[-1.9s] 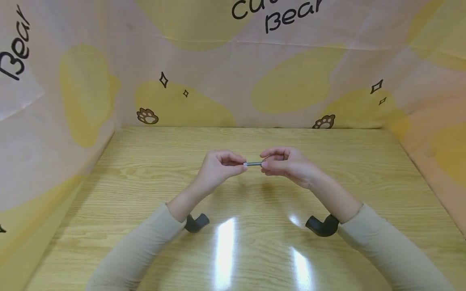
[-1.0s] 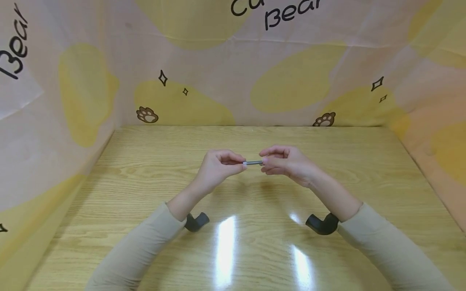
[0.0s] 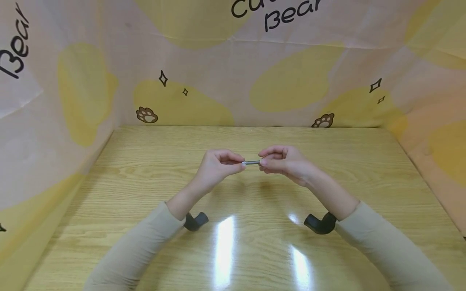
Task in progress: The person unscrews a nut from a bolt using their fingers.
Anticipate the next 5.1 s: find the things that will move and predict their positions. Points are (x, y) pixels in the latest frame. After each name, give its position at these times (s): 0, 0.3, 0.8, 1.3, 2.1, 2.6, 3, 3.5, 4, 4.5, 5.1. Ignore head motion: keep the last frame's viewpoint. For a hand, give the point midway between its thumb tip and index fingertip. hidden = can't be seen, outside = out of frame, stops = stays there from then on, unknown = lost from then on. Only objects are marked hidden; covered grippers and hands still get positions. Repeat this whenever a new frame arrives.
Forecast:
silver metal bolt: (250, 162) (252, 162) (251, 162) (251, 161) (251, 161) (251, 160) (251, 161) (250, 161) (246, 159) (244, 167) (244, 172)
small metal nut: (260, 162) (262, 162) (263, 161) (261, 161) (262, 160) (263, 160) (263, 160) (265, 160) (269, 163) (271, 168) (272, 170)
left hand: (242, 164) (243, 164) (242, 163) (242, 163) (242, 162) (242, 162) (241, 163) (240, 163) (236, 162) (234, 169) (235, 174)
right hand: (258, 159) (258, 160) (258, 158) (258, 159) (261, 160) (262, 160) (261, 160) (265, 162) (268, 166) (269, 171) (270, 173)

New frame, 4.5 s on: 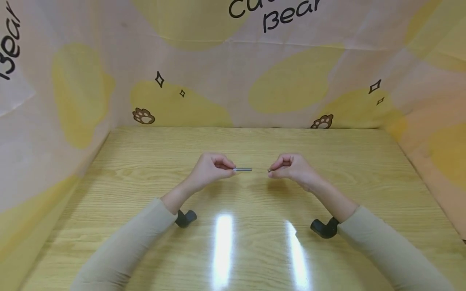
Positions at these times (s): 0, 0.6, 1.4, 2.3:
silver metal bolt: (242, 170) (242, 175) (241, 185) (241, 185)
small metal nut: (269, 171) (270, 172) (267, 182) (265, 182)
left hand: (232, 172) (233, 177) (234, 188) (231, 189)
right hand: (268, 174) (269, 175) (265, 186) (262, 187)

